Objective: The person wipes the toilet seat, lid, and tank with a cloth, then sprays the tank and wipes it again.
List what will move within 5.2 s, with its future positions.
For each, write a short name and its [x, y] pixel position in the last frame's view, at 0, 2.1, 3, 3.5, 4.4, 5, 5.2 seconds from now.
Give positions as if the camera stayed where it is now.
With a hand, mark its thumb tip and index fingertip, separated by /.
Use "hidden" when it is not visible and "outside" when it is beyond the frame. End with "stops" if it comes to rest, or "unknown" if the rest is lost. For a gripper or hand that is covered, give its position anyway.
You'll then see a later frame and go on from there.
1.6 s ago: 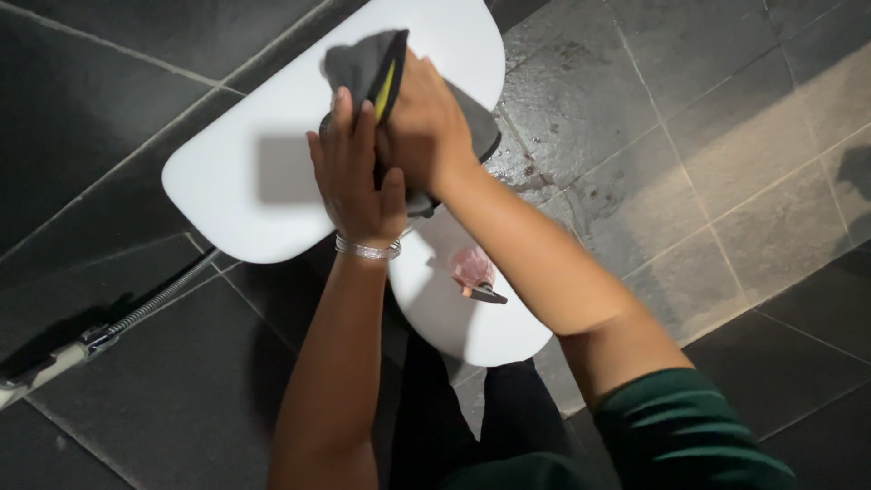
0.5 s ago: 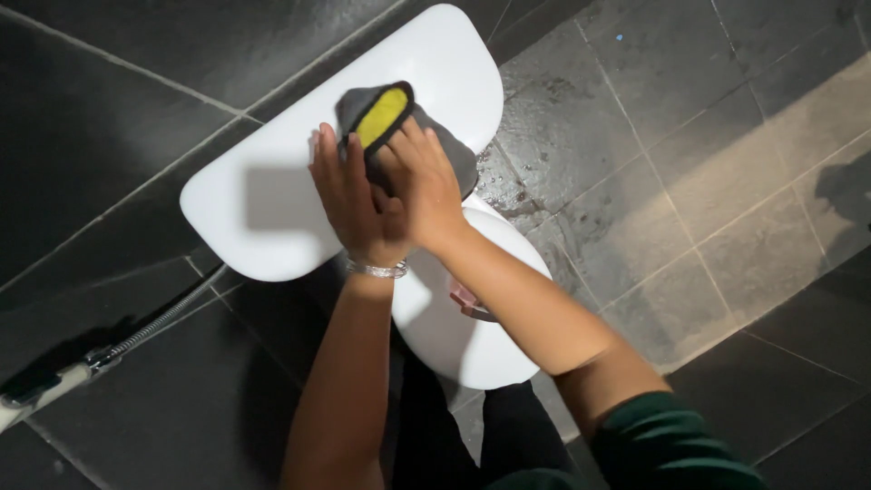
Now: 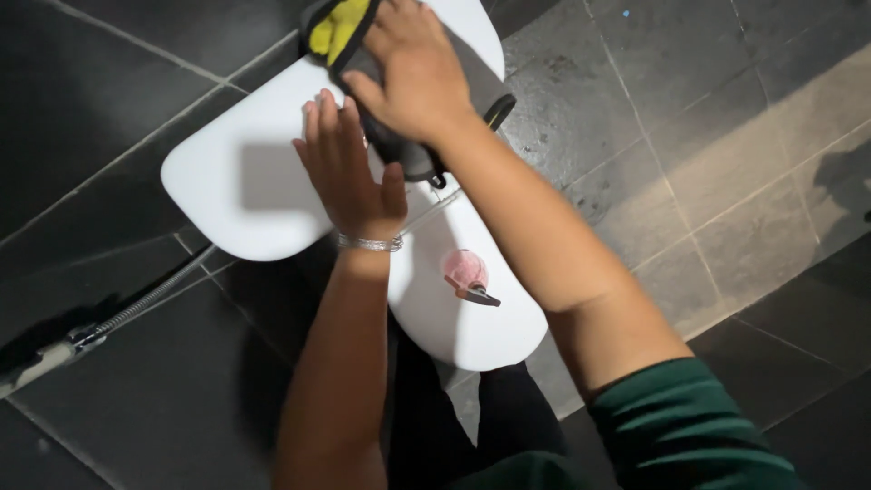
gray and yellow cloth: [395, 82] [502, 124] [400, 191] [308, 211] [257, 256] [294, 276] [283, 275]
left hand: [397, 160]/[346, 97] [547, 103]/[540, 39] [441, 199]/[439, 190] [357, 238]/[337, 199] [239, 235]/[192, 215] [276, 268]/[218, 279] [302, 267]/[252, 256]
right hand: [351, 80]/[360, 25] [623, 74]/[583, 51] [462, 187]/[457, 159] [353, 172]/[344, 139] [337, 163]/[326, 131] stops

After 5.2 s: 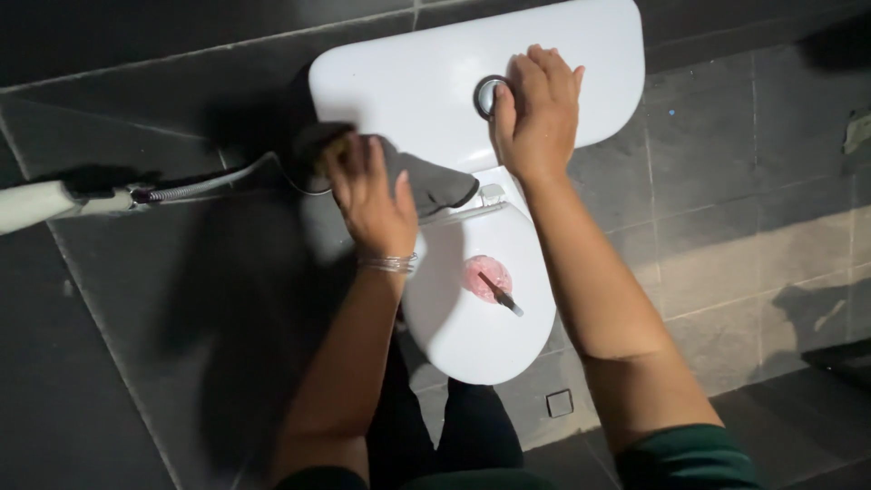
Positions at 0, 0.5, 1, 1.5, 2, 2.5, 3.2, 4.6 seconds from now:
gray and yellow cloth: [388, 174] [386, 139] [409, 143] [378, 141] [381, 192] [396, 264] [300, 263] [234, 321]
left hand: [406, 176]/[373, 140] [404, 132]/[383, 82] [439, 156]/[429, 112] [387, 123]/[360, 75] [354, 172]/[310, 148] [380, 240]/[365, 219] [201, 262]/[162, 252] [301, 293]/[285, 260]
right hand: [502, 90]/[517, 59] [493, 96]/[503, 67] [487, 97]/[495, 67] [488, 106]/[492, 80] [483, 108]/[487, 81] [445, 194]/[450, 158] [320, 257]/[308, 233] [227, 327]/[220, 277]

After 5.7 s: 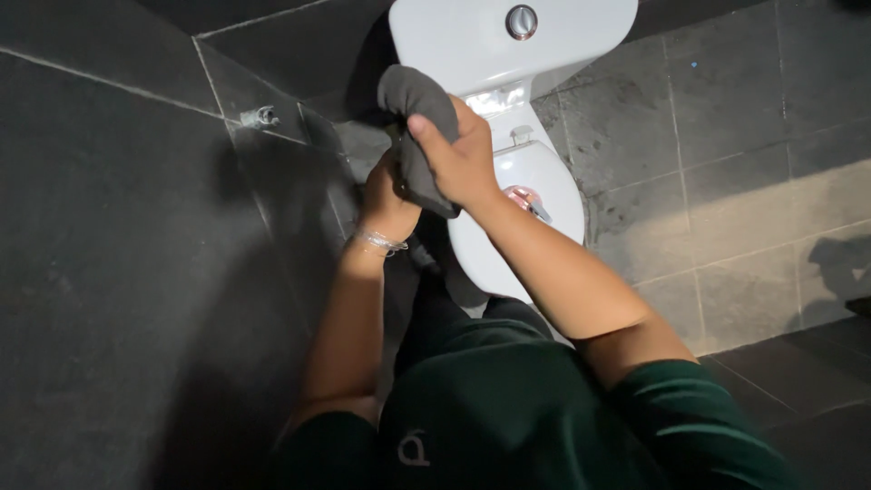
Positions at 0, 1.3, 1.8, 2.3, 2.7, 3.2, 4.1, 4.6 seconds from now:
gray and yellow cloth: [418, 133] [428, 116] [423, 132] [412, 126] [406, 121] [426, 135] stops
white handheld bidet sprayer: hidden [397, 137] [423, 169] [416, 154] [423, 149] [405, 139] [363, 118] [381, 123]
left hand: [428, 171]/[417, 150] [418, 161]/[412, 143] [432, 187]/[414, 114] [416, 186]/[403, 119] [420, 179]/[408, 115] [424, 168]/[400, 102] [353, 120]/[336, 97] [366, 120]/[359, 97]
right hand: [415, 122]/[412, 111] [452, 105]/[430, 98] [448, 107]/[408, 122] [413, 142]/[405, 133] [418, 123]/[405, 126] [428, 136]/[407, 138] [413, 159]/[410, 146] [421, 153]/[411, 147]

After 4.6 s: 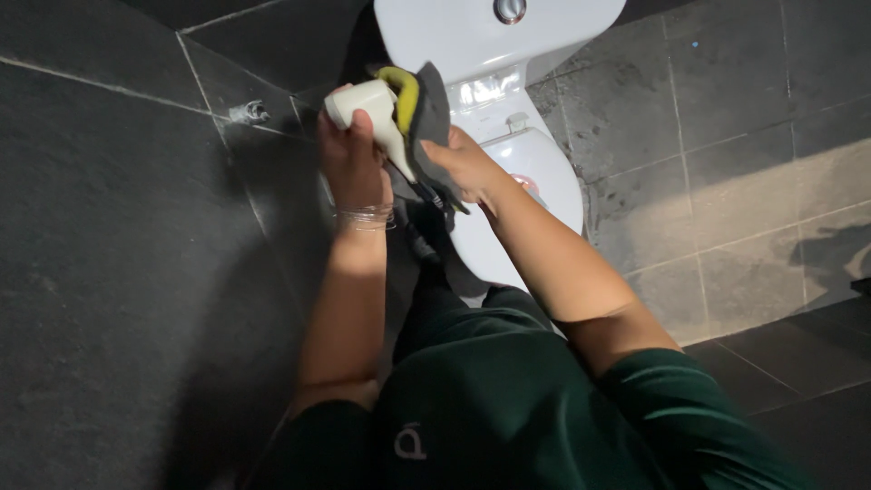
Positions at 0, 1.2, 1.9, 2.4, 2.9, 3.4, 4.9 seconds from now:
gray and yellow cloth: [425, 129] [426, 158] [441, 98] [448, 120] [462, 139] [593, 11] [418, 37]
white handheld bidet sprayer: [370, 114] [358, 85] [405, 136] [433, 168] [380, 139] [390, 200] [369, 177]
left hand: [356, 113]/[349, 90] [382, 105]/[390, 95] [429, 136]/[417, 113] [446, 185]/[447, 171] [414, 153]/[396, 139] [419, 205]/[416, 197] [408, 162]/[395, 155]
right hand: [418, 143]/[408, 138] [410, 185]/[407, 170] [434, 139]/[435, 116] [460, 111]/[425, 120] [458, 148]/[467, 121] [592, 45]/[602, 2] [381, 70]/[375, 19]

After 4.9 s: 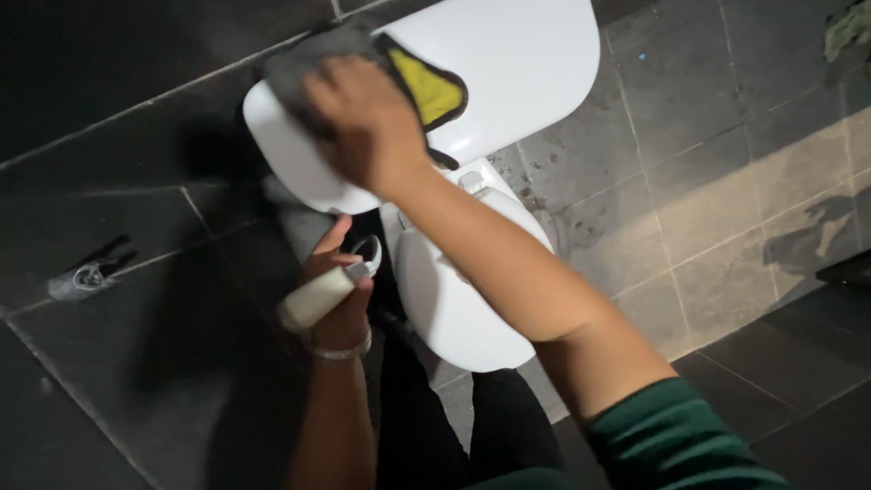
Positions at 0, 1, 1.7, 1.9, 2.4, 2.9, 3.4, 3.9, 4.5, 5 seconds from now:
gray and yellow cloth: [374, 93] [557, 94] [570, 130] [504, 140] [384, 180] [533, 183] [520, 91] [476, 188] [367, 160] [451, 207]
white handheld bidet sprayer: [320, 297] [434, 164] [401, 198] [355, 216] [288, 261] [308, 266] [337, 212] [321, 229] [236, 271] [298, 281]
left hand: [375, 272]/[355, 255] [481, 185]/[475, 155] [472, 209]/[450, 167] [416, 234]/[407, 163] [346, 287]/[359, 220] [366, 286]/[367, 249] [396, 226]/[391, 187] [378, 239]/[378, 197] [296, 278]/[309, 249] [362, 284]/[352, 263]
right hand: [324, 137]/[308, 72] [566, 135]/[589, 95] [549, 137]/[583, 129] [461, 183]/[524, 161] [349, 255]/[358, 213] [547, 176]/[582, 145] [524, 55]/[547, 53] [406, 217]/[418, 177] [276, 202]/[279, 165] [389, 253]/[390, 238]

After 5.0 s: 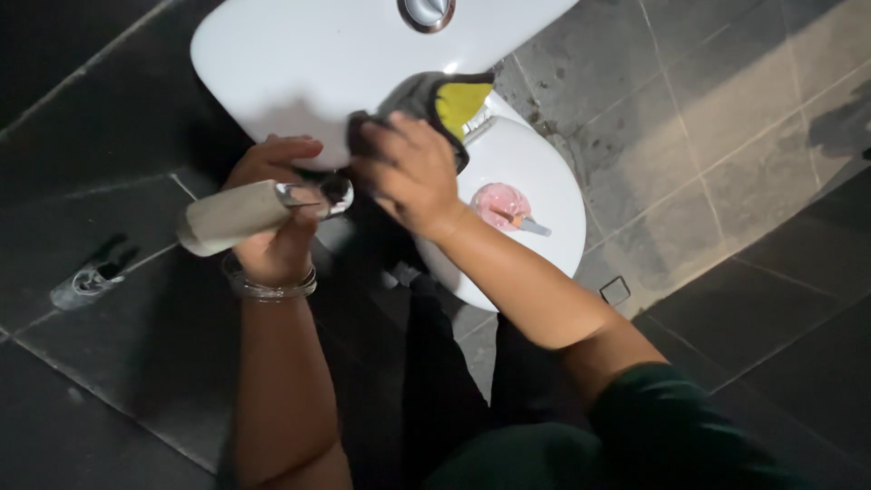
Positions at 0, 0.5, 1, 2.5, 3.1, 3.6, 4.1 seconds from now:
gray and yellow cloth: [425, 116] [603, 200] [602, 228] [614, 129] [535, 287] [530, 255] [558, 204]
white handheld bidet sprayer: [245, 215] [294, 256] [443, 272] [478, 299] [511, 305] [495, 299] [476, 264]
pink spray bottle: [501, 208] [501, 208] [519, 215] hidden hidden hidden hidden
white toilet seat lid: [501, 215] [501, 215] [501, 215] [501, 215] [443, 202] [432, 182] [421, 127]
left hand: [321, 210]/[312, 190] [361, 244]/[334, 221] [478, 275]/[471, 266] [491, 311]/[481, 302] [545, 313]/[508, 287] [522, 308]/[497, 286] [512, 278]/[479, 244]
right hand: [361, 181]/[358, 161] [547, 200]/[577, 183] [528, 241]/[538, 224] [631, 139]/[610, 120] [533, 258]/[525, 260] [530, 223]/[517, 230] [549, 170]/[532, 172]

